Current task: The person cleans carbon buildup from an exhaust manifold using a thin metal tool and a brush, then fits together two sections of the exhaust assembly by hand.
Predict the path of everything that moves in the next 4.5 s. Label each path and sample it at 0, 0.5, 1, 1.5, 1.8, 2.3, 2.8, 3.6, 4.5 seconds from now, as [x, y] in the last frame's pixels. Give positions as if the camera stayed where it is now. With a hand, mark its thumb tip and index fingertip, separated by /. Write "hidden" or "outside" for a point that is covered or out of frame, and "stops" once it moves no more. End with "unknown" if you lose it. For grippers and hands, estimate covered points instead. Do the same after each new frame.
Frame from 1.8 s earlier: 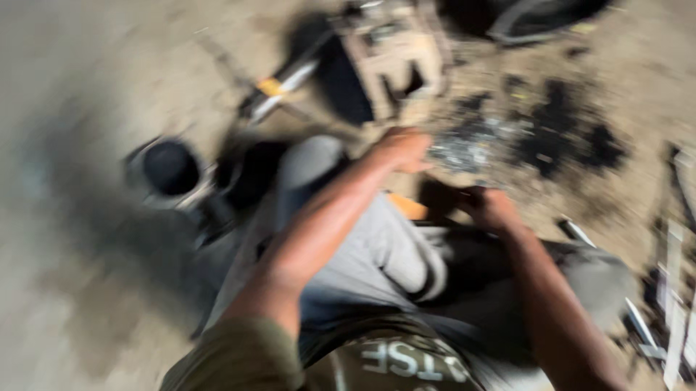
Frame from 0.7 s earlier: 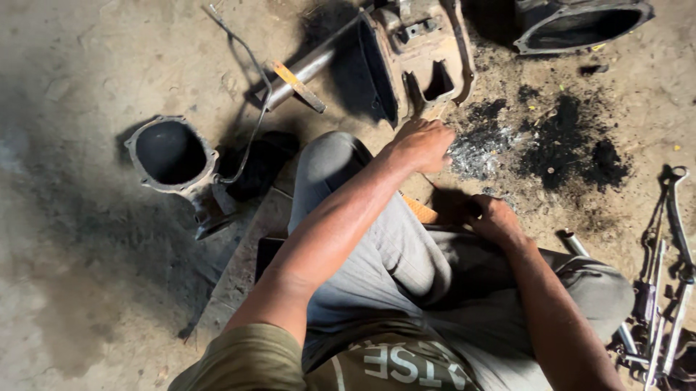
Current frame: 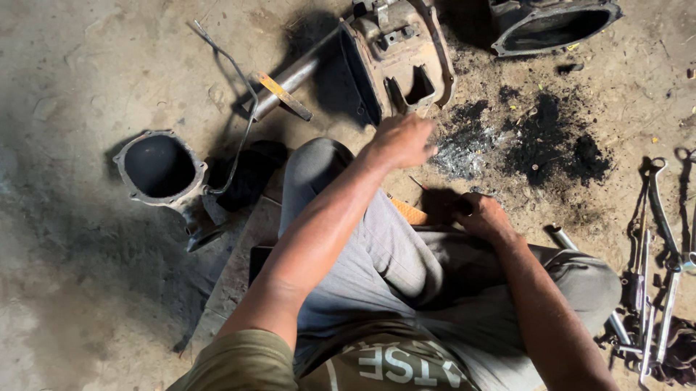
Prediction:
left hand: [429, 151]/[418, 140] [189, 162]/[178, 163] [196, 217]/[186, 218] [205, 204]/[192, 208] [331, 78]/[314, 64] [409, 26]/outside [400, 27]/[394, 4] [396, 30]/outside [390, 47]/outside
right hand: [455, 216]/[459, 203] [454, 212]/[460, 203] [471, 208]/[479, 200] [471, 201]/[476, 189] [544, 150]/[548, 131] [463, 168]/[461, 150] [503, 147]/[535, 120] [478, 161]/[477, 141] [477, 167]/[480, 154]

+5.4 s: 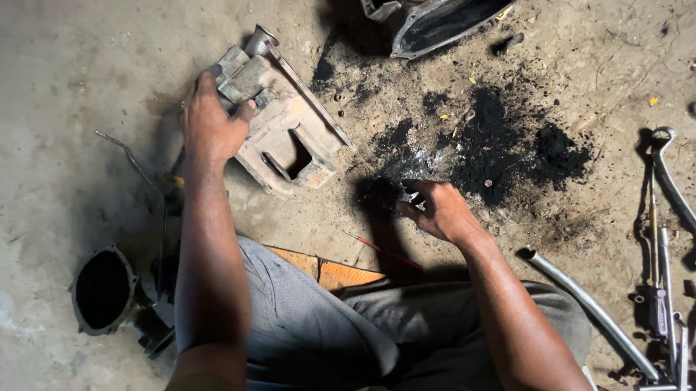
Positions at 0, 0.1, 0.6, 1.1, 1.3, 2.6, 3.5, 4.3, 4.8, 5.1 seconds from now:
tan rusty exhaust canister section with brackets: [281, 119] [281, 119] [280, 117] [279, 119] [279, 118] [287, 112] [317, 96] [314, 83] stops
left hand: [251, 105]/[217, 68] [250, 104]/[216, 69] [249, 104]/[214, 67] [247, 103]/[212, 68] [247, 103]/[212, 68] [223, 92]/[187, 72] [228, 97]/[204, 89] [243, 101]/[231, 109] stops
right hand: [401, 207]/[407, 187] [401, 208]/[408, 187] [400, 205]/[405, 185] [401, 206]/[407, 186] [401, 205]/[407, 185] [413, 201]/[417, 181] [435, 198]/[440, 183] [426, 212]/[434, 198] stops

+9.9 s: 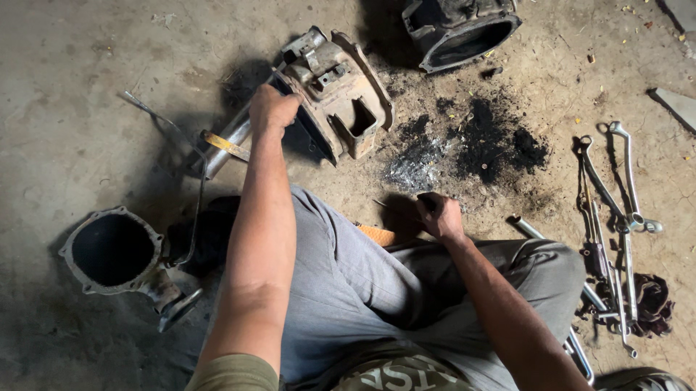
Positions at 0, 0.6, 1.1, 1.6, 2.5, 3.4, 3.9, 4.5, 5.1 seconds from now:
tan rusty exhaust canister section with brackets: [333, 97] [334, 96] [334, 98] [335, 99] [335, 107] [346, 119] [372, 148] [391, 167] [393, 160]
left hand: [301, 95]/[287, 102] [302, 96]/[287, 101] [302, 97]/[288, 103] [303, 96]/[287, 100] [297, 47]/[283, 57] [338, 81]/[310, 69] [385, 146]/[355, 151] [381, 155]/[377, 157] [324, 172]/[320, 176]
right hand: [418, 202]/[420, 197] [418, 202]/[420, 198] [418, 202]/[420, 198] [418, 204]/[420, 199] [420, 207]/[422, 201] [369, 186]/[367, 179] [411, 170]/[407, 164] [436, 172]/[419, 174] [402, 166]/[424, 169]

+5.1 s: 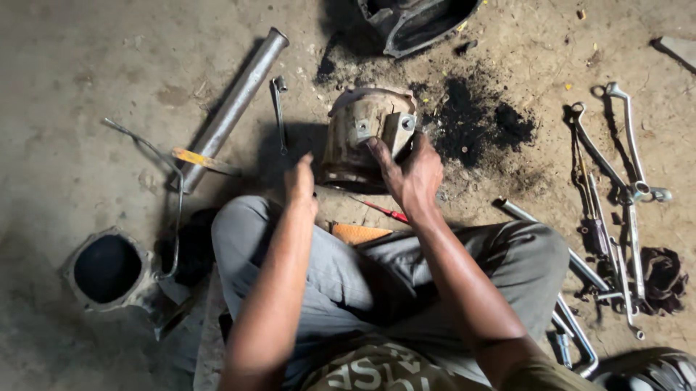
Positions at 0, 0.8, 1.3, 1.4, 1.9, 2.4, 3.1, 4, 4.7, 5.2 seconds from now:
tan rusty exhaust canister section with brackets: [368, 139] [383, 134] [389, 135] [391, 135] [396, 129] [434, 81] [450, 40] [450, 28] [453, 40] [451, 41]
left hand: [309, 155]/[311, 157] [317, 170]/[314, 173] [330, 158]/[343, 161] [331, 159]/[344, 160] [334, 158]/[340, 154] [370, 144]/[365, 140] [395, 121]/[390, 110] [403, 83]/[402, 101] [404, 87]/[398, 110] [404, 95]/[403, 108]
right hand: [375, 147]/[407, 143] [431, 117]/[432, 111] [453, 115]/[454, 113] [454, 116]/[455, 112] [459, 124]/[467, 111] [503, 77]/[493, 71] [522, 31]/[518, 34] [524, 26]/[513, 23] [532, 24]/[521, 25] [559, 29]/[532, 40]

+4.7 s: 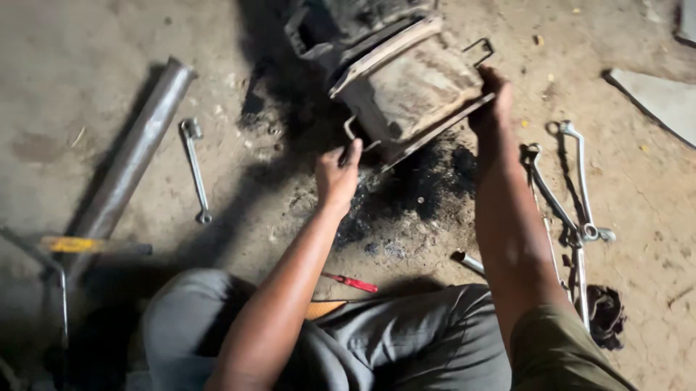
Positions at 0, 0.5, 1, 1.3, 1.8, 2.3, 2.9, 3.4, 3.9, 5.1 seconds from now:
left hand: [359, 143]/[352, 164] [361, 155]/[359, 166] [380, 200]/[370, 188] [330, 254]/[319, 226] [326, 262]/[316, 246] [287, 241]/[266, 211] [48, 340]/[50, 338] [62, 380]/[71, 371] outside outside
right hand: [488, 69]/[476, 67] [516, 83]/[487, 86] [418, 232]/[421, 220] [406, 228]/[412, 219] [399, 227]/[402, 222] [425, 206]/[429, 204] [439, 210]/[444, 206] [392, 231]/[396, 223] [391, 234]/[395, 226] [150, 384]/[108, 328]

